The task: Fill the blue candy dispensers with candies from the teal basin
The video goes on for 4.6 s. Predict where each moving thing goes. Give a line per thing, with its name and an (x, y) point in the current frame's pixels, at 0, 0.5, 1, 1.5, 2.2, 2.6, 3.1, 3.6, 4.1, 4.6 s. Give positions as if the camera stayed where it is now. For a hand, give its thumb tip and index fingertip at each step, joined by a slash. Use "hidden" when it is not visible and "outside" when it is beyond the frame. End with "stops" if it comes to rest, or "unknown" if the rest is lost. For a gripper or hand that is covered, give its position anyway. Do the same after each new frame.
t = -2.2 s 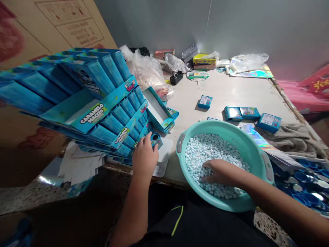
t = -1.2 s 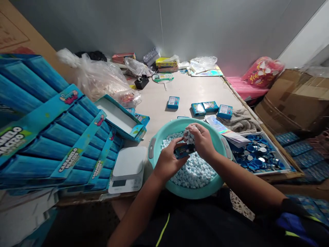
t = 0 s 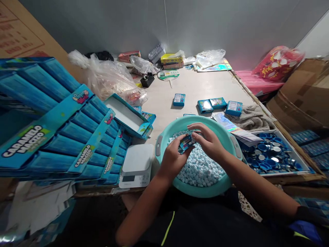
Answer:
blue candy dispenser: (186, 143) (148, 144) (137, 157) stops
left hand: (192, 147)/(187, 135) (155, 145)/(140, 135) (135, 165)/(115, 159) (33, 235)/(24, 232) (105, 191)/(107, 183) unknown
right hand: (192, 133)/(187, 131) (198, 131)/(192, 129) (190, 147)/(189, 135) (192, 149)/(190, 139) (195, 152)/(194, 146) (194, 152)/(193, 149) (194, 154)/(193, 151) stops

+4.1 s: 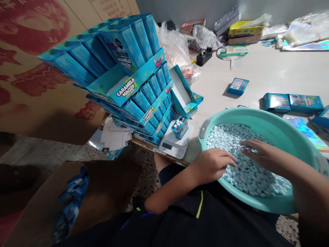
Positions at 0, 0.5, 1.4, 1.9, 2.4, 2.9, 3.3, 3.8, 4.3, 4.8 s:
left hand: (225, 163)/(235, 168) (188, 125)/(186, 116) (186, 122)/(179, 129) (188, 117)/(179, 126) (258, 172)/(246, 166) (247, 171)/(239, 165) (248, 174)/(239, 169) (249, 181)/(243, 179) (247, 179)/(245, 175) (244, 160)/(244, 158)
right hand: (240, 149)/(237, 145) (240, 148)/(236, 145) (239, 148)/(234, 146) (239, 147)/(234, 144) (247, 153)/(239, 146) (243, 153)/(237, 146) (242, 154)/(237, 147) (240, 157)/(239, 151) (245, 158)/(244, 159) (243, 151)/(240, 155)

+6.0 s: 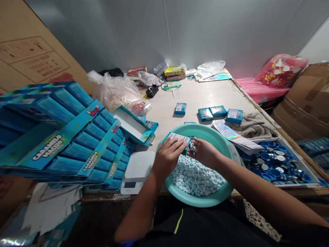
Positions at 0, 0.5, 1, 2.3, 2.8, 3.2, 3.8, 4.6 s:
blue candy dispenser: (178, 142) (178, 142) (171, 142) (138, 160) stops
left hand: (177, 149)/(187, 144) (177, 151)/(187, 148) (169, 151)/(176, 142) (195, 167)/(195, 157) (190, 172)/(191, 169) stops
right hand: (193, 139)/(191, 140) (192, 140)/(189, 141) (191, 139)/(187, 142) (197, 168)/(192, 170) (199, 167)/(198, 170) (200, 166)/(199, 170) (198, 165)/(197, 169) (155, 151)/(154, 153)

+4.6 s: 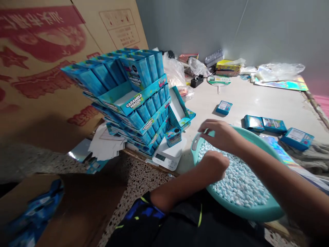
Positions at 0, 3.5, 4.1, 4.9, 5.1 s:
round blue cap: hidden (325, 196) (224, 165) (231, 165) (235, 164)
small silver disc lid: hidden hidden hidden (185, 128) (178, 124)
left hand: (222, 169)/(221, 167) (243, 176)/(245, 163) (230, 173)/(228, 160) (189, 130)/(183, 126) (180, 126)/(178, 122)
right hand: (201, 135)/(199, 136) (311, 197)/(326, 202) (227, 171)/(227, 171) (233, 170)/(231, 173) (236, 169)/(237, 173)

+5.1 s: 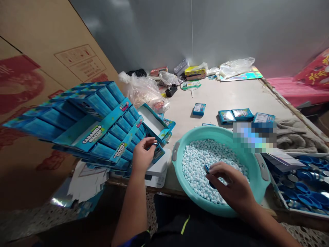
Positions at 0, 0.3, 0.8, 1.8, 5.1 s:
round blue cap: (207, 169) (210, 170) (205, 176) (206, 173) hidden
left hand: (157, 143)/(155, 139) (156, 145)/(154, 136) (161, 145)/(164, 141) (159, 145)/(155, 141) unknown
right hand: (209, 175)/(210, 178) (214, 175)/(214, 181) (211, 182)/(209, 189) (211, 180)/(209, 186) unknown

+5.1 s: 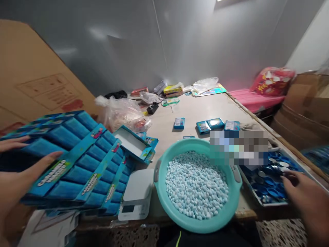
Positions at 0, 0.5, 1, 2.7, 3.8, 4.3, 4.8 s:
blue candy dispenser: (232, 126) (232, 126) (229, 130) (174, 160) (180, 162) (187, 162) hidden

